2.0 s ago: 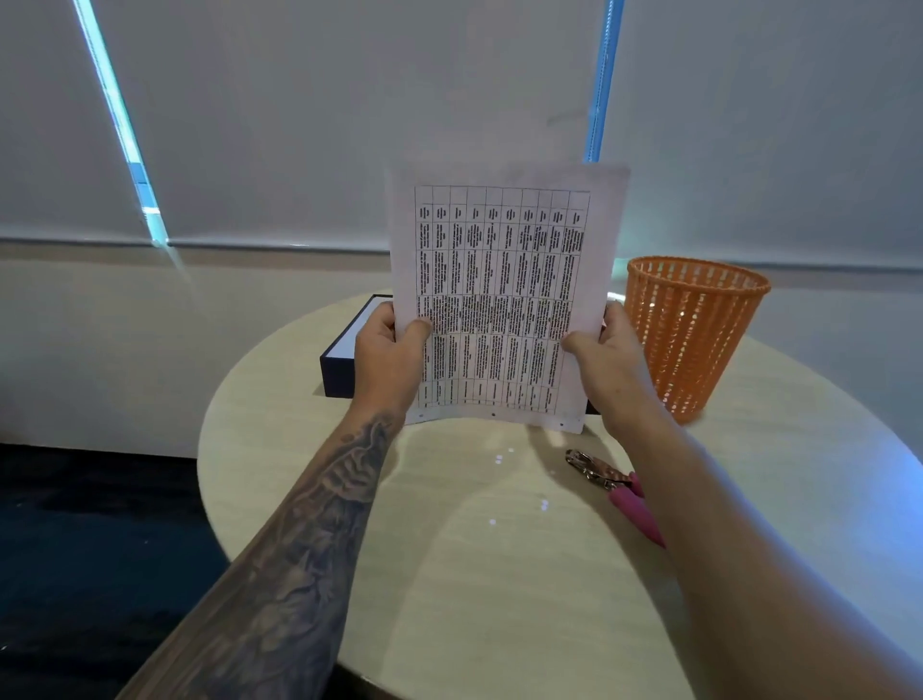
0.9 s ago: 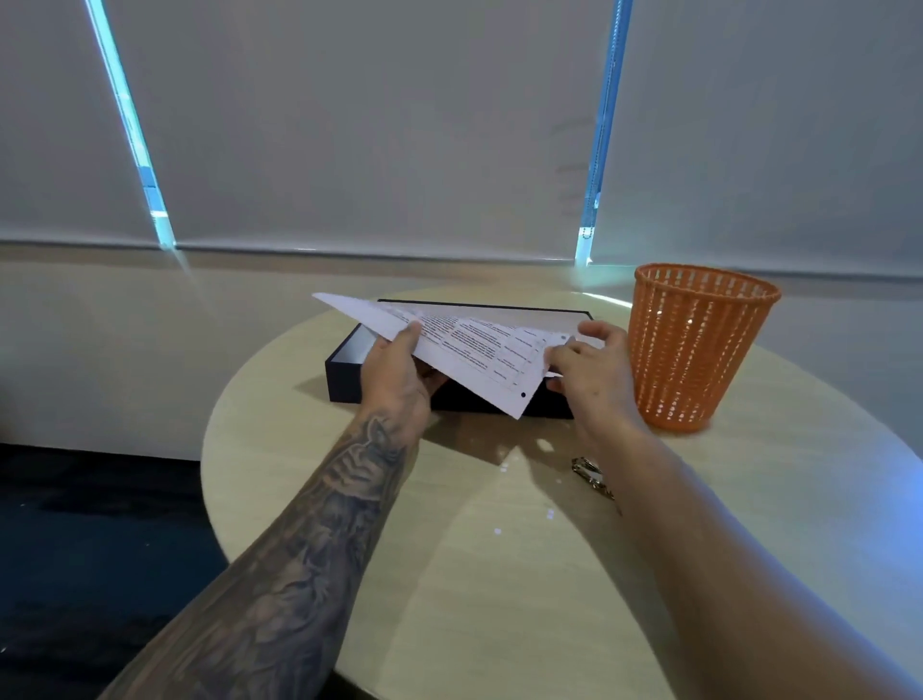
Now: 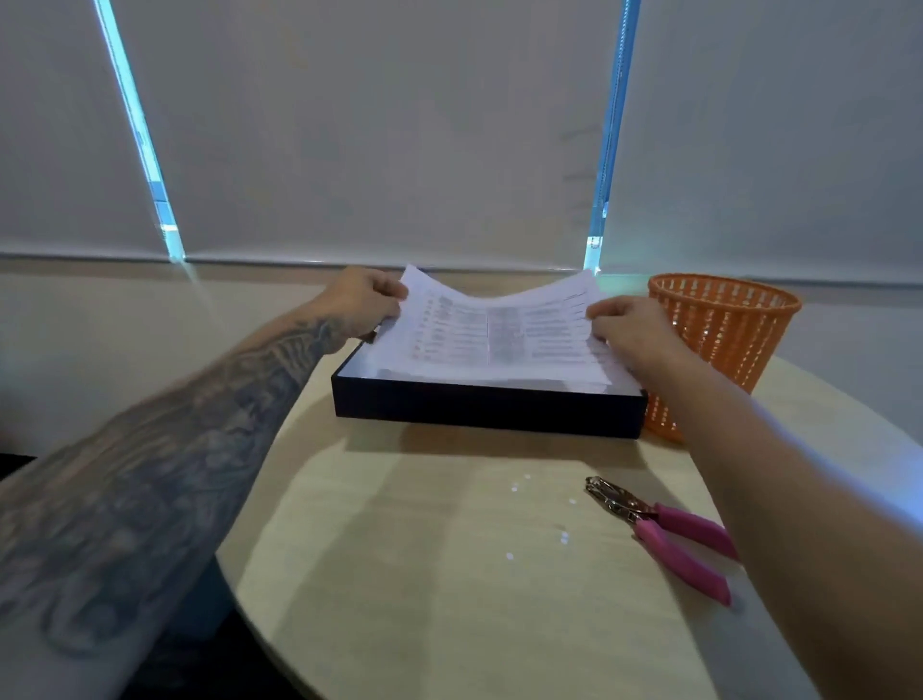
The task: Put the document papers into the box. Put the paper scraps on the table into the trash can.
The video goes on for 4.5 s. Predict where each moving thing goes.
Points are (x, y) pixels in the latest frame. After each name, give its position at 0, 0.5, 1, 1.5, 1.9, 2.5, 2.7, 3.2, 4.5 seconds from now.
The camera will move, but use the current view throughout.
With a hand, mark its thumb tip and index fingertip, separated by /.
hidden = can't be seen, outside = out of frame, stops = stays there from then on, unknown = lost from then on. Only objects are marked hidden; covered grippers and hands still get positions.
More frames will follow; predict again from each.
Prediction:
printed white document papers: (498, 338) (492, 358) (485, 366) (508, 405) stops
tiny white paper scraps: (542, 514) (542, 514) (542, 514) (542, 514) (542, 514) (542, 514) (542, 514) (543, 515) (526, 523)
left hand: (390, 315)/(407, 299) (401, 340)/(417, 342) (421, 363)/(399, 358) (500, 390)/(509, 390) (510, 457)/(516, 459) (493, 469)/(534, 484) (493, 466)/(525, 479) (498, 471)/(525, 486) (490, 457)/(503, 459)
right hand: (598, 326)/(585, 311) (574, 367)/(560, 346) (558, 370)/(557, 355) (570, 459)/(566, 447) (608, 478)/(599, 462) (583, 492)/(563, 514) (583, 481)/(557, 493) (561, 482)/(535, 490) (537, 501)/(507, 517)

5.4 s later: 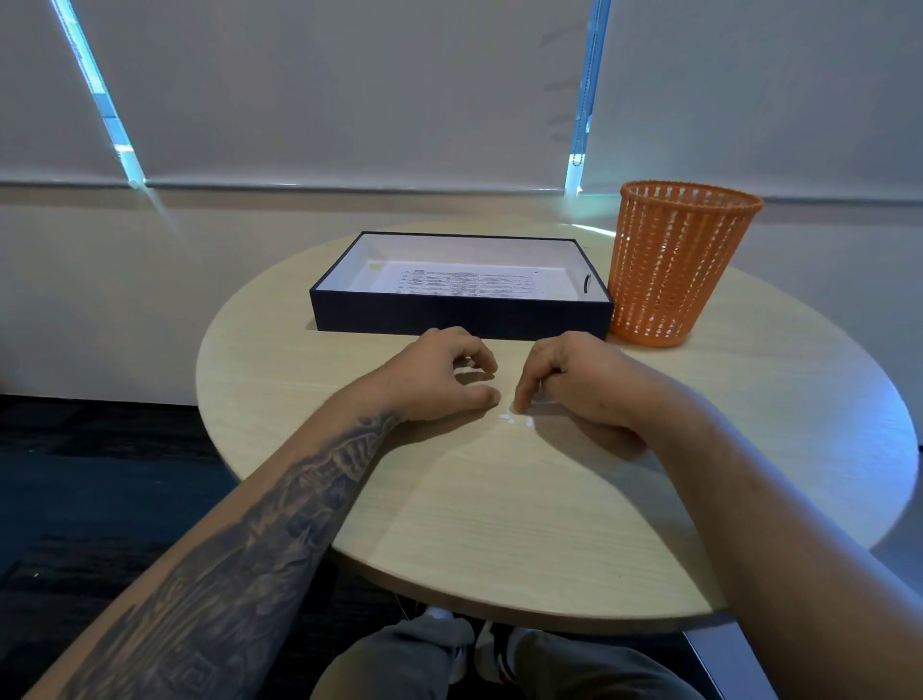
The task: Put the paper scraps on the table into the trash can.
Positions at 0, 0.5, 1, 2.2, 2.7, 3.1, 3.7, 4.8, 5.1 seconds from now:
left hand: (501, 393)/(496, 371) (512, 391)/(504, 376) (505, 397)/(504, 368) (488, 368)/(494, 363) (485, 368)/(493, 365) (482, 365)/(494, 364) (484, 369)/(493, 368) (483, 369)/(490, 372) (493, 353)/(505, 351)
right hand: (549, 384)/(514, 406) (557, 381)/(522, 403) (561, 388)/(531, 410) (537, 387)/(494, 400) (544, 387)/(512, 407) (528, 391)/(495, 411) (505, 390)/(501, 389) (512, 413)/(522, 423) (541, 387)/(540, 396)

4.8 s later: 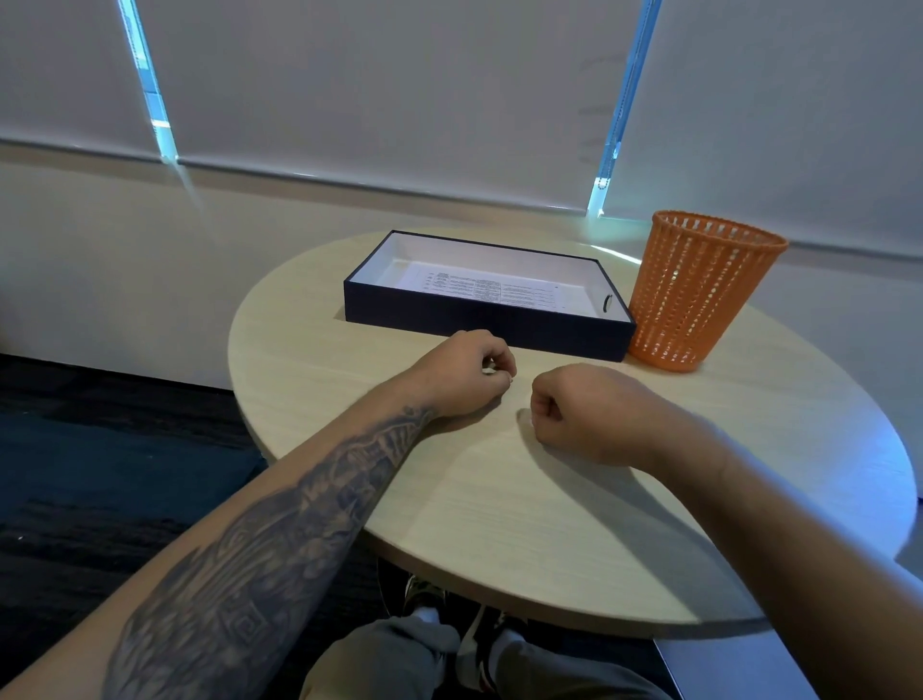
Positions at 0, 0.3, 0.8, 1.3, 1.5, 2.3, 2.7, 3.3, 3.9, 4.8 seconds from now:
left hand: (508, 374)/(514, 377) (521, 359)/(532, 358) (671, 220)/(671, 213) (701, 235)/(711, 226) (696, 233)/(709, 224) (629, 265)/(642, 240) (536, 365)/(543, 359) (521, 379)/(532, 382) (519, 378)/(533, 382) (675, 222)/(681, 198)
right hand: (535, 418)/(546, 428) (566, 396)/(565, 404) (735, 206)/(735, 219) (724, 216)/(721, 225) (727, 218)/(726, 225) (701, 220)/(694, 212) (572, 376)/(559, 367) (527, 419)/(523, 415) (533, 414)/(550, 424) (723, 186)/(714, 200)

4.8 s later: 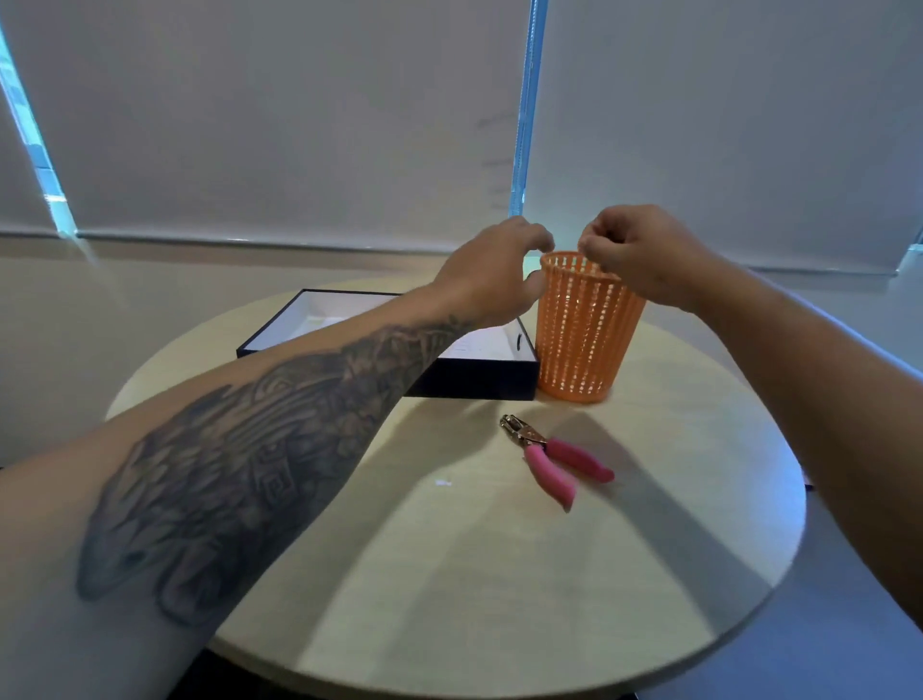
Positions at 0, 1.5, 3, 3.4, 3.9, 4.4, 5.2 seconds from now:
left hand: (545, 268)/(550, 245) (575, 282)/(577, 279) (570, 288)/(574, 286) (570, 287)/(577, 281) (564, 290)/(573, 280) (494, 318)/(501, 298) (413, 432)/(426, 428)
right hand: (580, 233)/(577, 246) (590, 268)/(594, 273) (590, 267)/(595, 267) (590, 269)/(596, 269) (597, 271)/(593, 273) (548, 285)/(536, 279) (452, 479)/(431, 484)

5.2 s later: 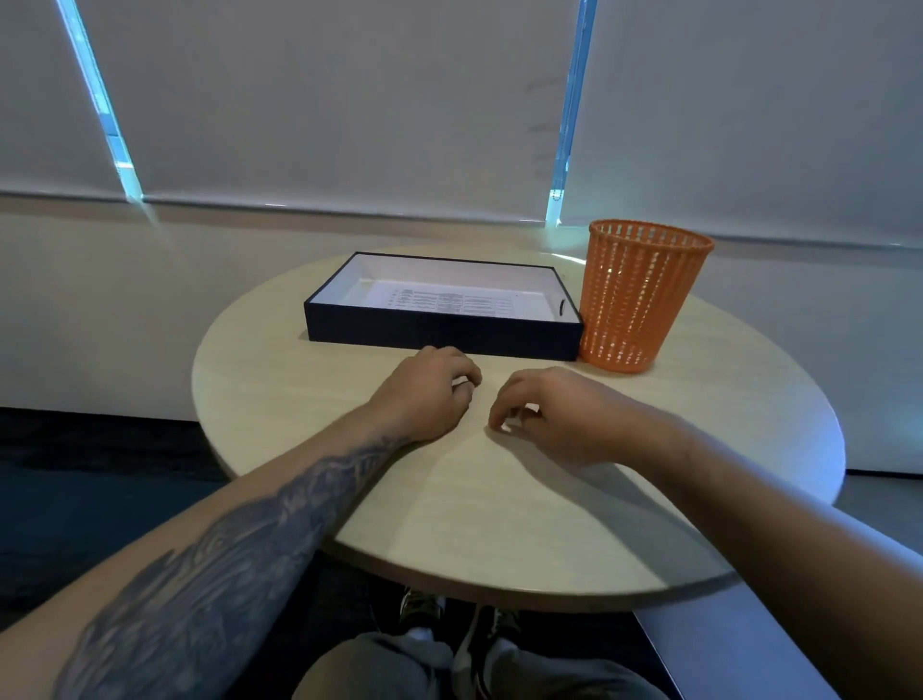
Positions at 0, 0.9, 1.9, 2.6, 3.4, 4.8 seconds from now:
left hand: (467, 380)/(479, 378) (466, 379)/(478, 378) (465, 379)/(478, 379) (490, 409)/(502, 412) (474, 416)/(499, 420) (461, 413)/(503, 414)
right hand: (506, 420)/(486, 424) (512, 417)/(496, 423) (494, 419)/(494, 426) (516, 404)/(515, 416) (526, 391)/(523, 402) (530, 385)/(527, 396)

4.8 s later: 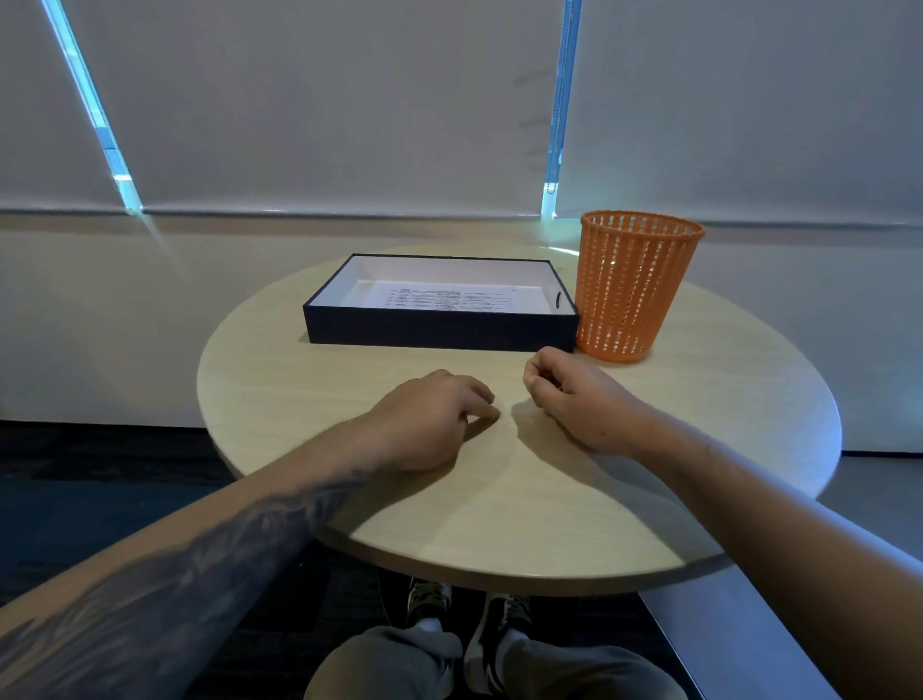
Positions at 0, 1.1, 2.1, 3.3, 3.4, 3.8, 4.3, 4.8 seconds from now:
tiny white paper scraps: hidden (599, 202) (625, 220) (621, 221) (622, 221) hidden hidden hidden
left hand: (460, 408)/(501, 408) (601, 197)/(594, 198) (629, 215)/(619, 218) (626, 212)/(614, 226) (625, 211)/(615, 226) (552, 238)/(553, 242) (463, 371)/(471, 372) (463, 368)/(471, 368)
right hand: (525, 378)/(522, 389) (647, 181)/(643, 193) (653, 219)/(650, 219) (654, 221)/(659, 216) (655, 221)/(659, 216) (592, 265)/(583, 256) (501, 399)/(475, 396) (511, 414)/(485, 415)

